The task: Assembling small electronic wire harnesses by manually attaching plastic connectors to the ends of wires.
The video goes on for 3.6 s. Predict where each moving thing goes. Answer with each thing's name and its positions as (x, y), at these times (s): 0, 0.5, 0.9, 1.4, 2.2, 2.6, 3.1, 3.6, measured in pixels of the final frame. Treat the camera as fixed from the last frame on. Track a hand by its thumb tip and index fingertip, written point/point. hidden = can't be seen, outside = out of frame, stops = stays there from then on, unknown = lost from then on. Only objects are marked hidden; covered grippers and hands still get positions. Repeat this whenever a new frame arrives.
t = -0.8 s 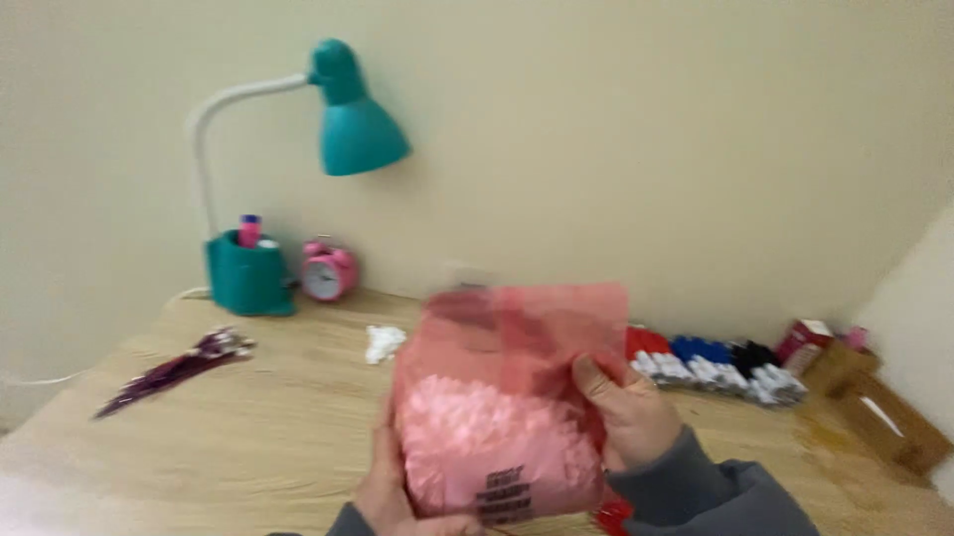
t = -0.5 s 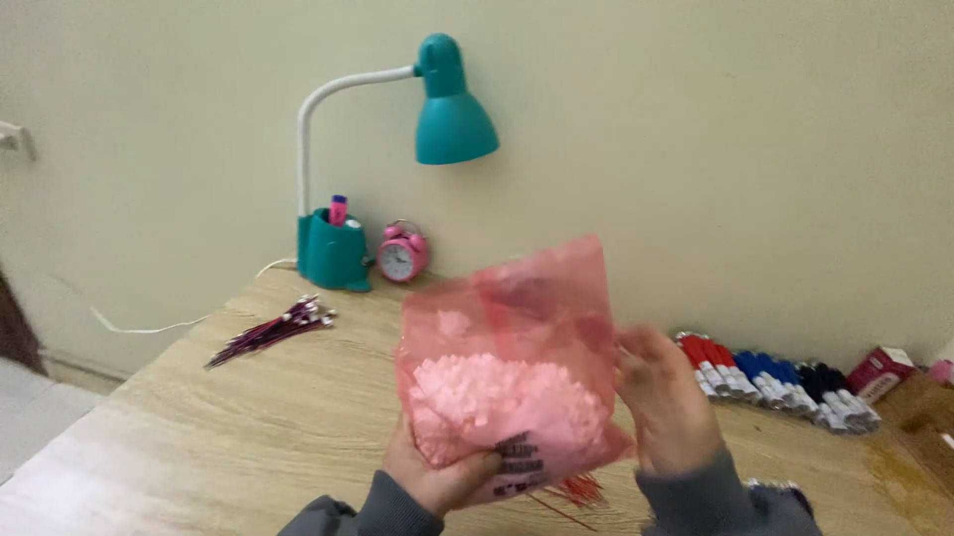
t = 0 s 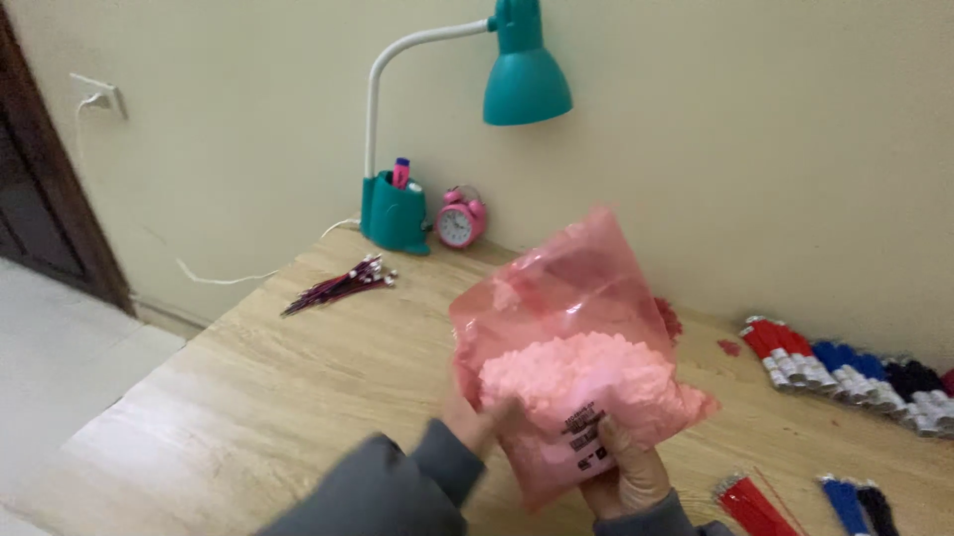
pink plastic bag of connectors: (574, 369) (519, 376) (514, 370) (528, 369) (541, 366) (537, 367) (538, 367) (565, 359)
left hand: (520, 388)/(480, 326) (429, 338)/(446, 345) (432, 339)/(445, 361) (434, 340)/(452, 351) (426, 337)/(452, 347) stops
right hand: (602, 420)/(604, 384) (539, 419)/(562, 386) (537, 412)/(566, 371) (549, 411)/(583, 374) (565, 410)/(599, 374) (563, 410)/(594, 376) (567, 406)/(600, 376) (599, 401)/(612, 380)

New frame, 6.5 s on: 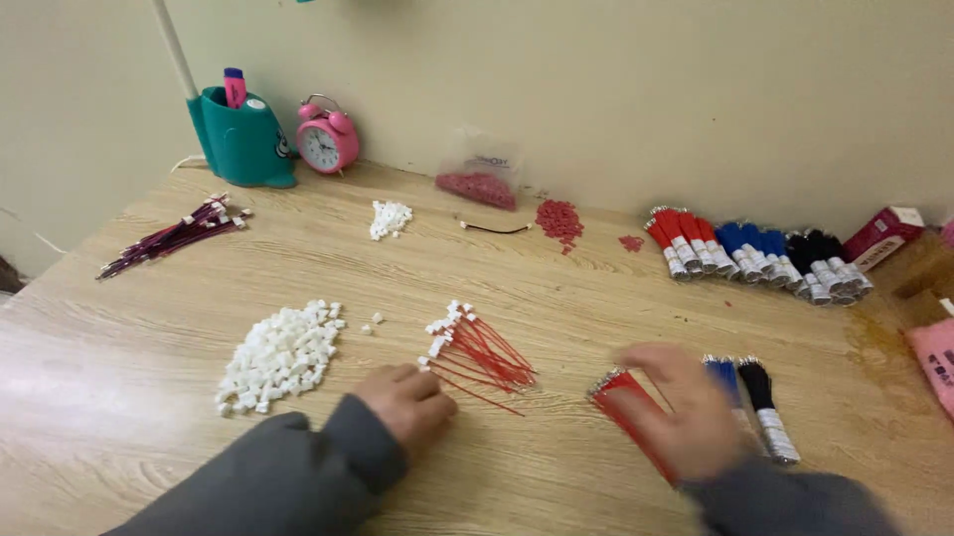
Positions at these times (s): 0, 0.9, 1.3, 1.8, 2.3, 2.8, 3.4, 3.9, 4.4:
small bunch of red wires: hidden hidden (641, 415) (646, 384) (712, 338) (578, 384) (499, 367) (511, 367) (501, 377)
single white plastic connector: (377, 317) (377, 317) (377, 317) (377, 317) (377, 317) (377, 317) hidden hidden (466, 379)
left hand: (448, 409)/(441, 412) (491, 414)/(480, 417) (593, 484)/(603, 438) (655, 535)/(650, 420) (662, 516)/(659, 415) (512, 366)/(504, 305) (382, 324)/(373, 318) (407, 334)/(410, 321) (462, 386)/(465, 377)
right hand: (628, 392)/(630, 361) (627, 400)/(665, 385) (627, 406)/(646, 415) (644, 388)/(639, 391) (715, 351)/(703, 335) (584, 387)/(567, 378) (482, 371)/(479, 370) (489, 370)/(493, 377) (479, 382)/(483, 388)

